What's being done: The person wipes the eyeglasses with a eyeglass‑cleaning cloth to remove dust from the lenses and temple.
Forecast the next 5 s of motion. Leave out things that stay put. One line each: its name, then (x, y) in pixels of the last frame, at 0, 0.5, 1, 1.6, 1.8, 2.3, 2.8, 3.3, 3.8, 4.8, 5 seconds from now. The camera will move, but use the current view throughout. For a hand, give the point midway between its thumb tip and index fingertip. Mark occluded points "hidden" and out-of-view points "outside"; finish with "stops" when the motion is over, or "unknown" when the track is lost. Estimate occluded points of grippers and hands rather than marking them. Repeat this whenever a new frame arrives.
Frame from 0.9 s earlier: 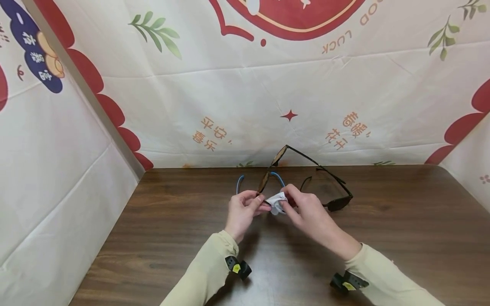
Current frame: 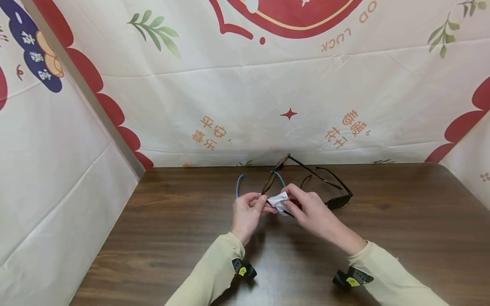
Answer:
dark-framed glasses with amber lenses: (275, 173) (266, 168) (254, 165) (254, 167) (258, 167) (266, 169) (255, 167) (246, 168) (216, 160) (201, 181) (208, 194)
white cleaning cloth: (279, 202) (305, 221) (313, 227) (290, 207) (284, 206) (275, 210) (298, 203) (328, 183) (335, 190) (336, 197) (335, 198)
left hand: (276, 197) (263, 192) (255, 189) (264, 194) (270, 196) (278, 197) (271, 194) (258, 195) (225, 187) (184, 189) (189, 195)
right hand: (289, 200) (315, 213) (322, 215) (300, 202) (294, 201) (283, 203) (313, 193) (346, 177) (357, 183) (357, 191) (355, 192)

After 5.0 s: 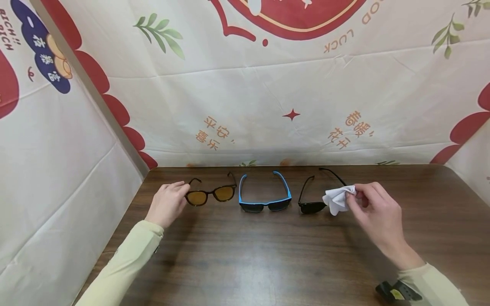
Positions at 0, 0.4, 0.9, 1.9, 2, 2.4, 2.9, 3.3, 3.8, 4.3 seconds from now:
white cleaning cloth: (337, 199) (336, 200) (335, 201) (332, 205) (331, 206) (329, 205) (327, 202) (318, 200) (306, 206) (290, 215)
blue-framed sunglasses: (266, 205) (266, 205) (266, 205) (266, 205) (265, 205) (266, 204) (273, 191) (284, 184) (296, 183) (296, 179)
left hand: (192, 194) (196, 199) (202, 199) (251, 206) (251, 206) (252, 208) (256, 203) (267, 203) (284, 208) (290, 206)
right hand: (358, 193) (357, 195) (355, 195) (351, 200) (350, 200) (346, 200) (344, 194) (332, 191) (310, 192) (296, 209)

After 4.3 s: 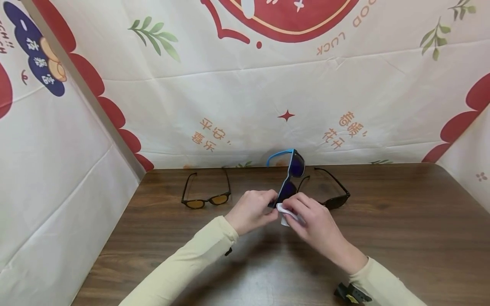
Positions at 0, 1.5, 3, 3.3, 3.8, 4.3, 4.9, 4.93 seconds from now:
white cleaning cloth: (286, 214) (291, 207) (298, 196) (286, 204) (308, 199) (313, 177) (314, 185) (314, 185)
blue-framed sunglasses: (290, 178) (290, 178) (293, 186) (295, 186) (293, 187) (296, 197) stops
left hand: (285, 206) (287, 204) (286, 210) (287, 211) (282, 211) (285, 219) stops
right hand: (291, 208) (295, 197) (304, 193) (294, 202) (311, 188) (320, 171) (321, 180) (320, 180)

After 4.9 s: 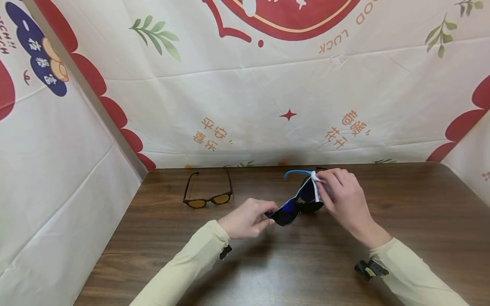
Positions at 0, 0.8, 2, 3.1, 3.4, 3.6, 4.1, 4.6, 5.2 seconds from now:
white cleaning cloth: (316, 184) (310, 187) (316, 189) (303, 186) (319, 196) (323, 195) (311, 212) (301, 220) (301, 216)
blue-framed sunglasses: (296, 200) (297, 201) (296, 193) (297, 195) (292, 192) (290, 188) (285, 175) (283, 177) (271, 186)
left hand: (285, 220) (285, 220) (286, 215) (287, 218) (283, 219) (282, 217) (274, 199) (267, 189) (255, 191)
right hand: (323, 180) (319, 183) (324, 181) (312, 186) (326, 183) (330, 183) (318, 199) (308, 206) (310, 201)

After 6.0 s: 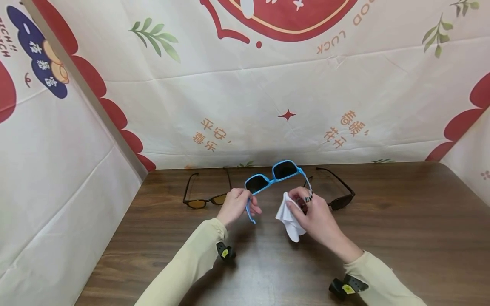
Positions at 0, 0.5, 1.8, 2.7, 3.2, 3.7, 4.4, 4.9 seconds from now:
white cleaning cloth: (289, 217) (271, 192) (277, 200) (277, 198) (283, 202) (285, 222) (280, 212) (293, 197)
blue-framed sunglasses: (272, 179) (285, 186) (292, 193) (295, 198) (295, 198) (295, 195) (296, 194) (292, 199)
left hand: (261, 199) (273, 210) (281, 214) (282, 220) (281, 219) (283, 217) stops
right hand: (297, 200) (280, 186) (290, 203) (288, 198) (294, 204) (286, 210) (289, 206) (303, 190)

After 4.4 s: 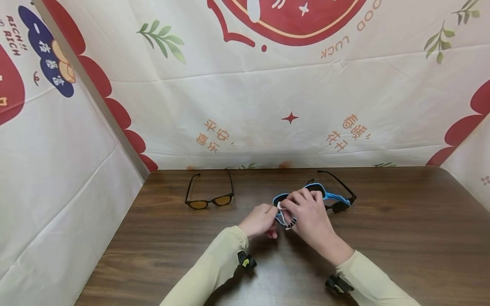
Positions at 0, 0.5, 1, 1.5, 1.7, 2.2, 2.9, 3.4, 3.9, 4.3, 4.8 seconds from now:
white cleaning cloth: (283, 213) (296, 198) (307, 196) (308, 210) (314, 210) (313, 216) (315, 220) (309, 212) (310, 201) (315, 216) (310, 215)
right hand: (291, 208) (306, 192) (317, 188) (314, 197) (322, 194) (315, 199) (315, 200) (312, 193) (319, 185) (318, 196) (312, 197)

